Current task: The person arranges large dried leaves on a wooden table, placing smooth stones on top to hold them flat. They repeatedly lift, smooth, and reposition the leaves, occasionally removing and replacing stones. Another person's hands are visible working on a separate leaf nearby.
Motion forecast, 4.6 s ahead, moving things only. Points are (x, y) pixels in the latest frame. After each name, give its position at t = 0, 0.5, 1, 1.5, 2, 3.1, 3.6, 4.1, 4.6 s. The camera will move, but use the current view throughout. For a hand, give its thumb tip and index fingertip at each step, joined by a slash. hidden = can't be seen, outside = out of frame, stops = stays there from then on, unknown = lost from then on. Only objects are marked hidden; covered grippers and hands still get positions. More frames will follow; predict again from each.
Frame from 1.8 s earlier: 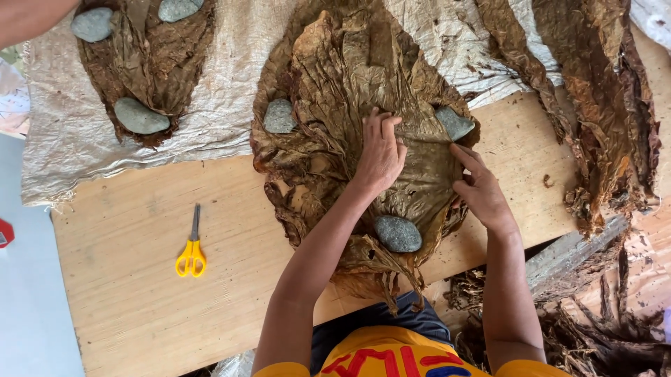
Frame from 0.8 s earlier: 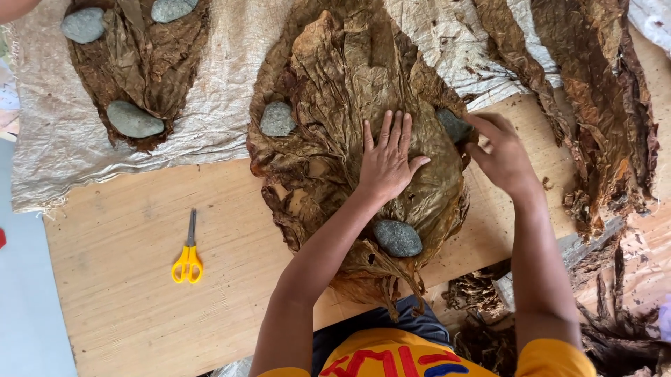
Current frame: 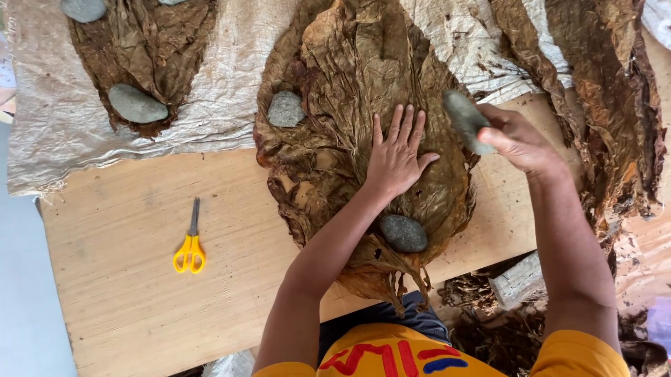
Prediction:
elongated grey-green stone: (468, 121) (439, 133) stops
angular speckled grey stone: (285, 109) (285, 109) (285, 109) (285, 109) (285, 109) (289, 52) (387, 76) (319, 99) (314, 109)
broad dried brown leaf: (374, 131) (372, 128) (373, 128) (374, 128) (375, 133) (362, 134) (360, 131) (359, 138) (363, 141)
left hand: (439, 157)/(423, 112) (436, 153)/(419, 111) (435, 156)/(416, 106) (411, 178)/(406, 140) (454, 243)/(453, 199) (309, 129)/(311, 118) (296, 106)/(290, 106) (282, 114)/(278, 115) (265, 134)/(253, 126)
right hand: (482, 134)/(461, 111) (432, 153)/(452, 130) (419, 152)/(451, 127) (424, 164)/(450, 117) (465, 194)/(483, 143) (279, 73)/(274, 38) (384, 79)/(382, 52) (316, 121)/(309, 84) (305, 124)/(300, 96)

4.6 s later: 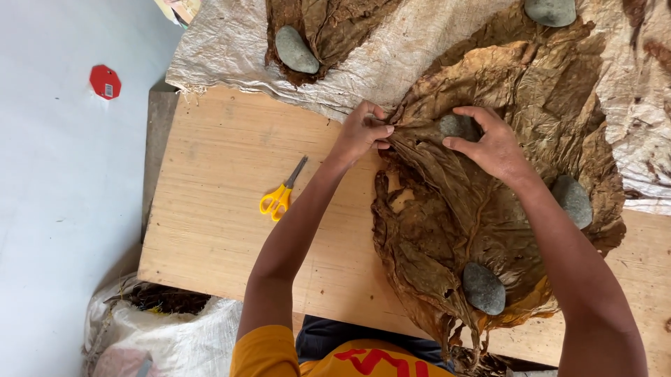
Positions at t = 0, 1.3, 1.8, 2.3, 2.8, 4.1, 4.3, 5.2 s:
angular speckled grey stone: (458, 128) (423, 133) (413, 135) (420, 135) stops
broad dried brown leaf: (495, 180) (492, 179) (491, 179) (496, 178) (504, 173) (492, 171) (492, 170) (498, 165)
left hand: (392, 128)/(383, 115) (382, 147)/(377, 110) (374, 121)/(372, 110) (376, 122)/(371, 106) (375, 80)/(378, 67) (535, 71)/(528, 71) (541, 108)/(538, 87) (534, 112)/(545, 84)
right hand: (448, 138)/(455, 110) (415, 148)/(416, 111) (421, 143)/(420, 135) (413, 179)/(418, 185) (436, 189)/(435, 180) (563, 53)/(597, 42) (542, 53)/(567, 46) outside/(601, 12)

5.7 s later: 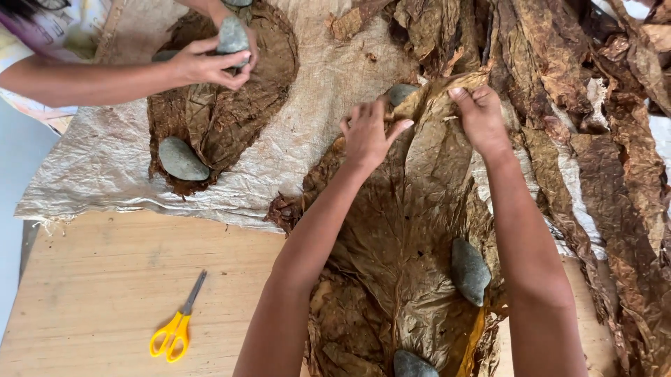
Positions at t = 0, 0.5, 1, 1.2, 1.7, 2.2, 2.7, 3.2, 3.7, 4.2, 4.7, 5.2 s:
smooth oval grey-green stone: (403, 94) (403, 94) (403, 94) (403, 94) (403, 94) (403, 94) (432, 83) (425, 112) (405, 128) (410, 107) (410, 100) (410, 100)
left hand: (408, 120)/(387, 108) (373, 106)/(363, 110) (425, 161)/(413, 136) (427, 162)/(421, 138) (430, 161)/(423, 137) (426, 160)/(418, 137) (427, 162)/(419, 139) (428, 161)/(421, 137) (426, 162)/(418, 141) (427, 161)/(420, 139) (433, 163)/(422, 139) (405, 182)/(387, 151)
right hand: (452, 93)/(451, 109) (467, 90)/(470, 82) (428, 101)/(431, 96) (429, 98)/(430, 86) (438, 75)/(439, 70) (433, 98)/(425, 87) (428, 102)/(436, 78) (425, 118)/(427, 105) (405, 144)/(409, 120) (404, 127)/(414, 100) (441, 110)/(449, 112) (447, 140)/(446, 122)

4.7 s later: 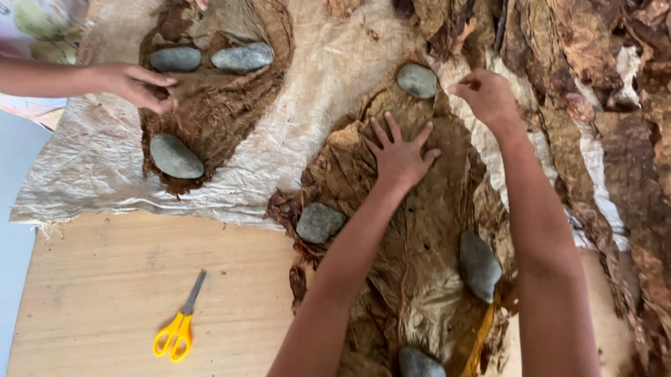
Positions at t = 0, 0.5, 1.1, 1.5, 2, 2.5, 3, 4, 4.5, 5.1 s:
left hand: (442, 150)/(430, 123) (411, 173)/(392, 138) (407, 180)/(383, 138) (405, 180)/(381, 138) (405, 181)/(382, 139) (404, 181)/(381, 140) (403, 178)/(384, 140) (431, 187)/(432, 160) (318, 140)/(312, 143) (308, 158)/(298, 158)
right hand: (451, 89)/(460, 92) (458, 123)/(457, 103) (413, 128)/(418, 108) (439, 100)/(456, 98) (431, 98)/(443, 95) (465, 98)/(467, 86) (463, 151)/(474, 147) (488, 180)/(486, 156) (364, 187)/(378, 146) (358, 197)/(375, 145)

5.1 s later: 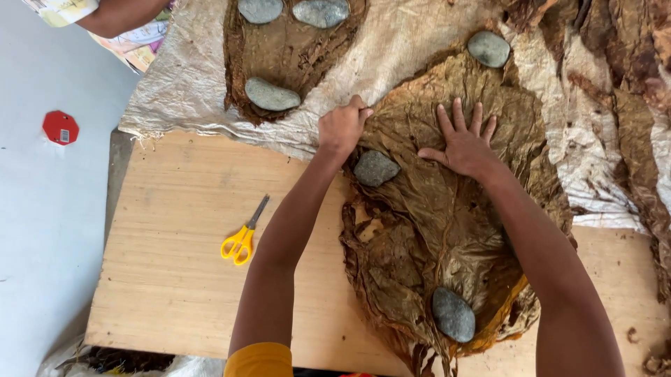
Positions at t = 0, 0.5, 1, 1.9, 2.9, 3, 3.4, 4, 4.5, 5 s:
dark speckled oval stone: (453, 314) (453, 314) (453, 314) (445, 320) (462, 320) (469, 326) (488, 354) stops
long folded dried leaf: (640, 157) (640, 157) (640, 157) (640, 157) (640, 157) (640, 157) (640, 157) outside (604, 295) (560, 301)
left hand: (370, 113)/(360, 113) (381, 147)/(401, 133) (444, 274)/(427, 265) (364, 182)/(353, 159) (470, 192)/(458, 162) (503, 226)/(484, 183) (495, 235)/(481, 187) (502, 236)/(486, 188) (574, 333)/(563, 319) (549, 325)/(533, 328)
right hand: (415, 152)/(438, 106) (552, 173)/(468, 153) (460, 284)/(458, 274) (436, 306)/(444, 290) (439, 307)/(444, 292) (443, 310)/(448, 295) outside outside (616, 347)/(614, 350) (562, 364)/(564, 367)

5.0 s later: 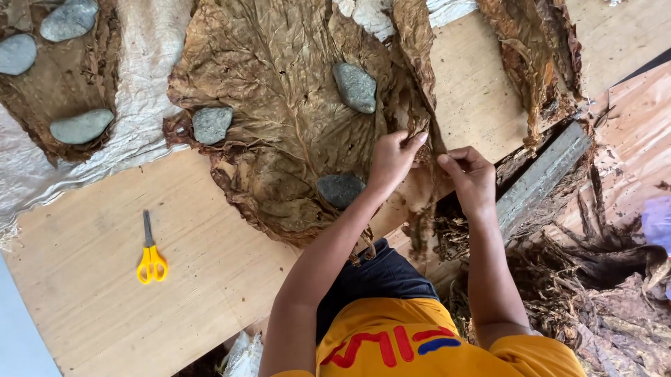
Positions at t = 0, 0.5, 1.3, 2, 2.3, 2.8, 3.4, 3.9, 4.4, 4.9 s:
long folded dried leaf: (423, 115) (410, 120) (444, 132) (449, 132) (453, 130) (455, 163) (433, 161) (461, 164) (521, 149) (487, 196)
left hand: (421, 139)/(418, 150) (418, 157)/(413, 155) (454, 148)/(410, 115) (424, 146)/(397, 120) (416, 154)/(395, 128) (426, 209)/(439, 173) (453, 158)/(419, 109) (403, 155)/(400, 145) (423, 162)/(425, 150) (436, 147)/(433, 142)
right hand: (438, 159)/(442, 160) (416, 185)/(438, 151) (467, 172)/(483, 143) (479, 180)/(500, 151) (492, 190)/(509, 161) (508, 207)/(494, 193) (455, 150)/(457, 145) (537, 146)/(532, 149) (594, 171)/(584, 170) (580, 199)/(567, 199)

